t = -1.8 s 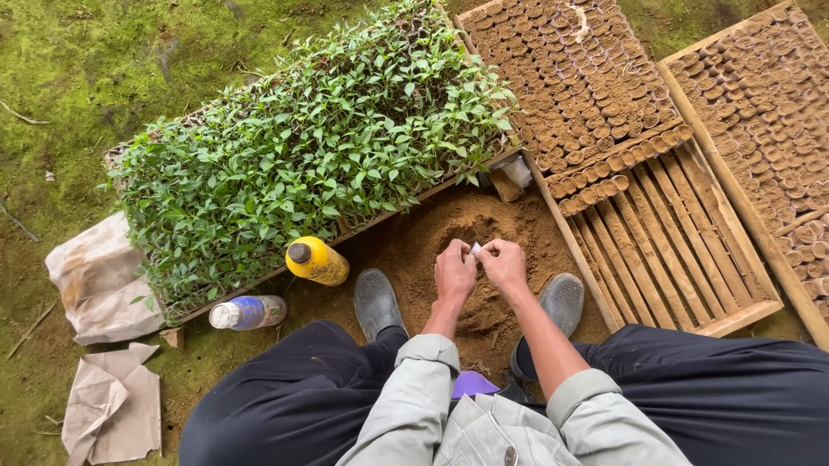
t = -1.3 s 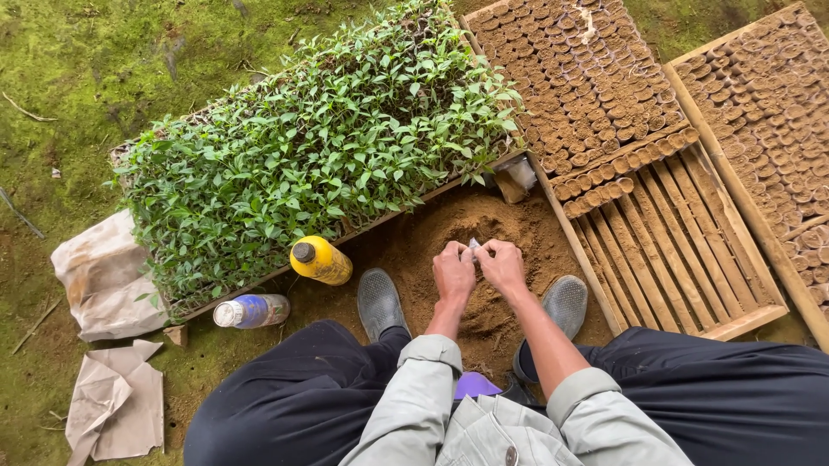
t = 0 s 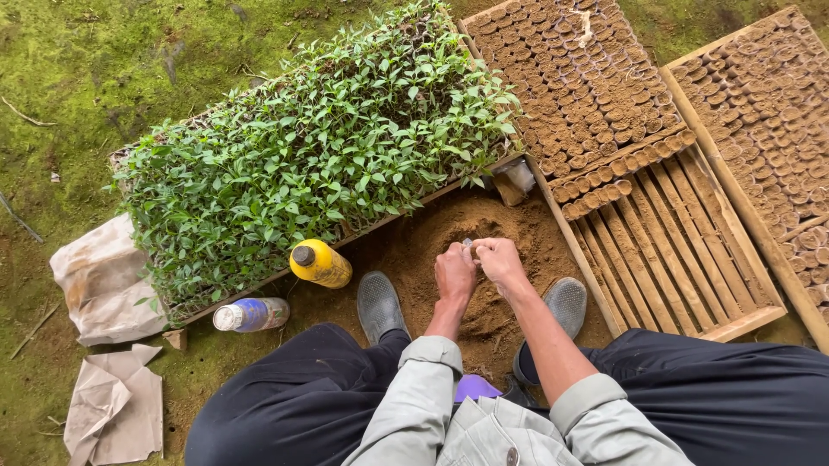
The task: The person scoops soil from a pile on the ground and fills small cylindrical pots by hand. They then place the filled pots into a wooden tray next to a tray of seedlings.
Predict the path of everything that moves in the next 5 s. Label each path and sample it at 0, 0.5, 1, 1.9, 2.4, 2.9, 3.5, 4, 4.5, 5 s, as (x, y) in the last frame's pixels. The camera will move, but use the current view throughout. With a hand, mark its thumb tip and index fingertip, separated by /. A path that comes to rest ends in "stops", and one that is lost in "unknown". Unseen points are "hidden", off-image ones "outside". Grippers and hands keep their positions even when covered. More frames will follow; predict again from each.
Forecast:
left hand: (469, 251)/(472, 257) (469, 248)/(475, 256) (453, 247)/(460, 250) (463, 244)/(466, 243) (457, 244)/(460, 245) (454, 243)/(457, 244) (443, 240)/(447, 242) stops
right hand: (477, 251)/(470, 243) (481, 250)/(483, 247) (474, 245)/(473, 242) (473, 246)/(477, 249) (487, 248)/(474, 242) (472, 255)/(468, 248) (478, 238)/(485, 222) (481, 239)/(483, 233) (473, 234)/(471, 229) (472, 236)/(468, 231)

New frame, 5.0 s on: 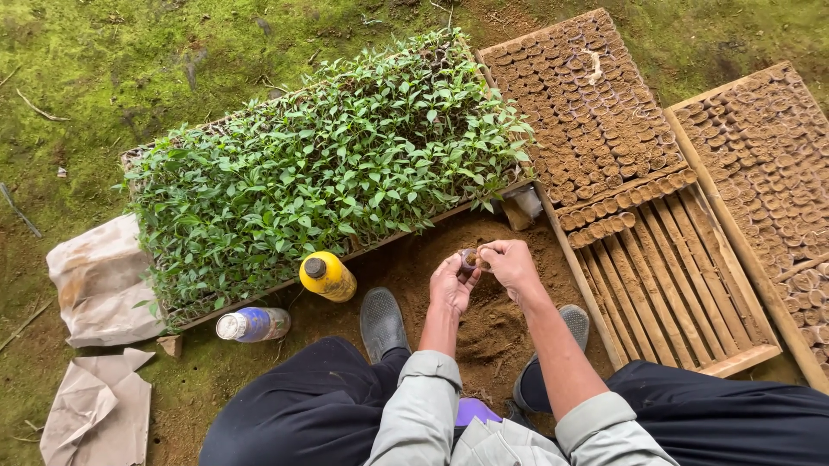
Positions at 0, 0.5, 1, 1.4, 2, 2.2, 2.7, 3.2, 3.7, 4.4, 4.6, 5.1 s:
left hand: (456, 253)/(459, 254) (456, 252)/(459, 253) (460, 253)/(463, 253) (456, 254)/(460, 255) (454, 251)/(459, 251) (455, 251)/(460, 248) (455, 250)/(461, 245) (457, 250)/(462, 245) (458, 250)/(463, 245) (457, 247)/(464, 241) stops
right hand: (482, 252)/(477, 247) (484, 255)/(476, 249) (475, 267)/(471, 263) (484, 254)/(483, 248) (484, 258)/(484, 252) (490, 246)/(489, 241) (487, 252)/(476, 243) (485, 252)/(475, 244) (477, 264)/(471, 261) (488, 253)/(491, 240) (481, 264)/(483, 256) (491, 251)/(490, 244)

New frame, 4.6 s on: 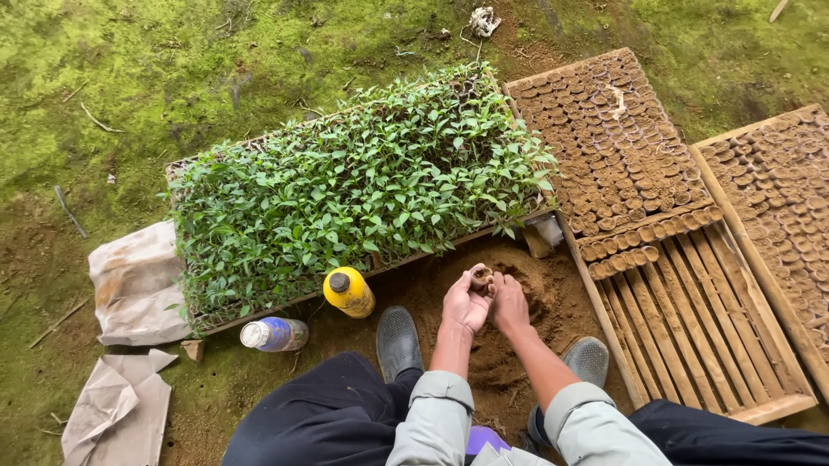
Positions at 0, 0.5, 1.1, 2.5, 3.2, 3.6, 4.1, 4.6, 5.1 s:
right hand: (492, 290)/(494, 281) (503, 277)/(501, 270) (489, 274)/(479, 266) (492, 275)/(505, 266) (490, 303)/(490, 295) (492, 267)/(487, 258) (484, 264)/(489, 257) (495, 272)/(506, 263) (494, 280)/(494, 275)

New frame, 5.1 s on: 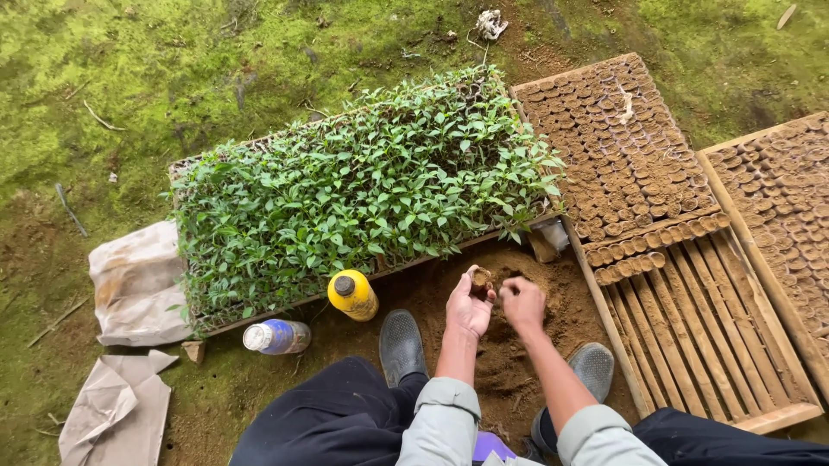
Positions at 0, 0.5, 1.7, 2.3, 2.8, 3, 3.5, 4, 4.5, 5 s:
small plastic sleeve pot: (481, 281) (484, 280) (485, 279) (489, 283) (493, 281) (495, 282) (504, 283) (529, 287) (630, 284) (667, 252)
left hand: (462, 272)/(473, 265) (470, 271)/(478, 262) (468, 270)/(481, 263) (474, 273)/(484, 264) (482, 272)/(489, 263) (484, 273)/(490, 264) (495, 273)/(503, 265) (537, 277)/(545, 274) (643, 280)/(633, 278) (638, 300)/(635, 301)
right hand: (501, 291)/(501, 285) (493, 274)/(494, 267) (509, 290)/(527, 276) (501, 273)/(500, 266) (499, 275)/(501, 270) (499, 274)/(500, 273) (508, 281)/(510, 275) (529, 284)/(529, 278) (631, 279)/(635, 275) (667, 246)/(669, 244)

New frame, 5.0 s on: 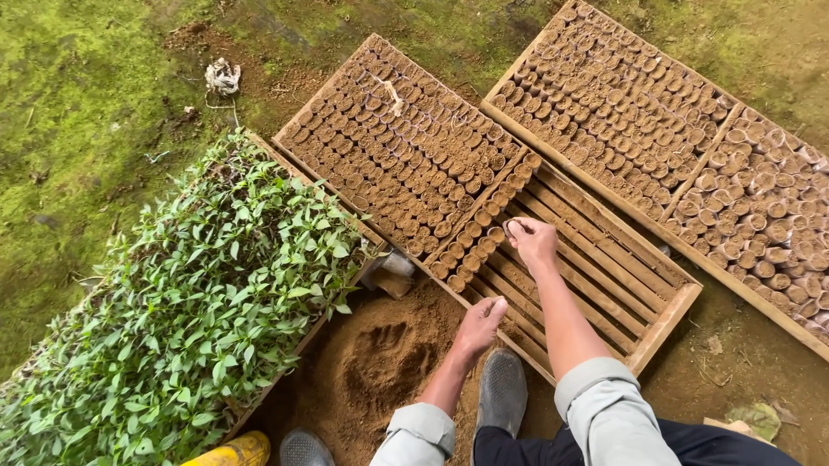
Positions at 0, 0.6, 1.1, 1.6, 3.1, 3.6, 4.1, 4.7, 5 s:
small plastic sleeve pot: hidden hidden hidden hidden (367, 378) (374, 386) (389, 391) stops
left hand: (502, 307)/(505, 302) (490, 314)/(492, 311) (431, 348)/(433, 340) (390, 355)/(401, 363) (369, 374)/(371, 377) (363, 383)/(368, 385) (364, 398)/(364, 390) (387, 408)/(373, 384) (378, 400)/(375, 392)
right hand: (508, 225)/(510, 220) (502, 221)/(506, 216) (485, 276)/(486, 267) (419, 280)/(427, 277) (368, 404)/(369, 399) (386, 382)/(386, 367) (394, 391)/(396, 367) (385, 393)/(388, 367) (378, 397)/(384, 367)

